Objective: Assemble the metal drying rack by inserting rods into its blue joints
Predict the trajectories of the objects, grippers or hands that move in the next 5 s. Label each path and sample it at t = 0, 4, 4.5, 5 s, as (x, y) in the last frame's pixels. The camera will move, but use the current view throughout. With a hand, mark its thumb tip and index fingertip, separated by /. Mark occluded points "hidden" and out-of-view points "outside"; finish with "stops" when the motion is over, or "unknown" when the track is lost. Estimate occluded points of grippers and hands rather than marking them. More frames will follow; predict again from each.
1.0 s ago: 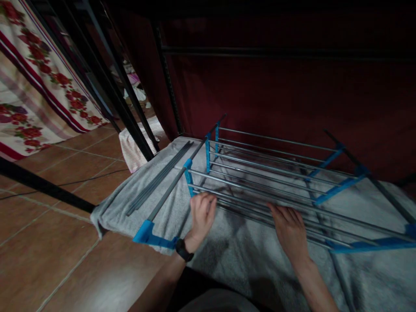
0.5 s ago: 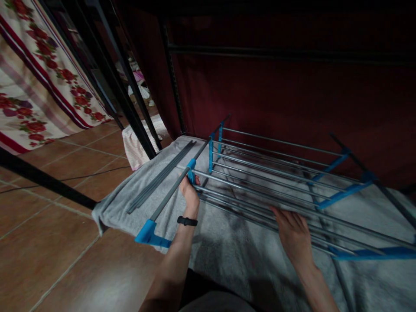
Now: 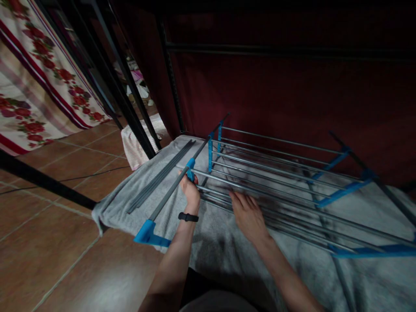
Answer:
right hand: (238, 207)/(229, 195) (204, 189)/(202, 184) stops

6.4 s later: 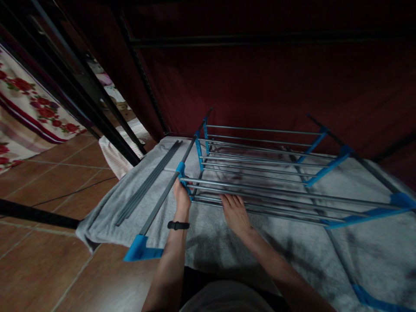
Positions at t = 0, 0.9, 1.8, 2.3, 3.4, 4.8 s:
right hand: (226, 206)/(219, 198) (227, 202)/(217, 196) (222, 202)/(218, 199) (221, 201)/(218, 199) (215, 197)/(210, 186) (214, 193)/(209, 185)

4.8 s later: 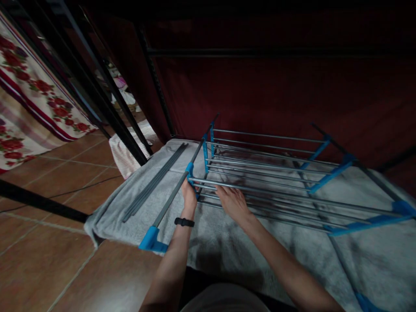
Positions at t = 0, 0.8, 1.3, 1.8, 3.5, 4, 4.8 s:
left hand: (188, 173)/(193, 181) (185, 170)/(192, 171) (181, 166)/(191, 173) (181, 166)/(191, 174) (181, 181)/(188, 181) (190, 190)/(192, 195) (190, 189)/(196, 192)
right hand: (219, 195)/(214, 186) (216, 185)/(209, 178) (215, 183)/(203, 177) (215, 183)/(203, 175) (232, 217)/(223, 209) (230, 213)/(223, 205) (224, 210)/(214, 202)

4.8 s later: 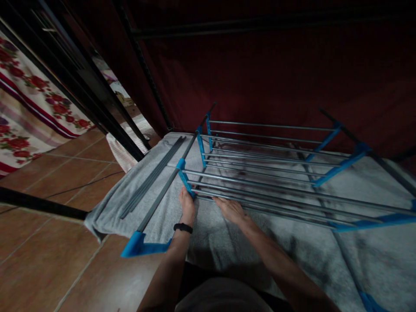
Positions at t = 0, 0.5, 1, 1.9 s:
right hand: (222, 206)/(212, 198) (218, 206)/(212, 199) (219, 206)/(212, 199) (200, 199)/(195, 198)

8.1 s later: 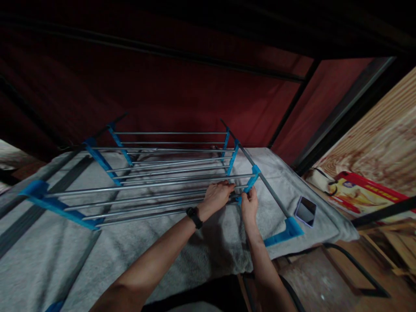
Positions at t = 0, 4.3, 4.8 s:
metal drying rack with blue joints: (179, 179) (177, 181) (171, 182)
left hand: (232, 191)/(235, 188) (72, 210)/(73, 217) (71, 211)/(75, 217)

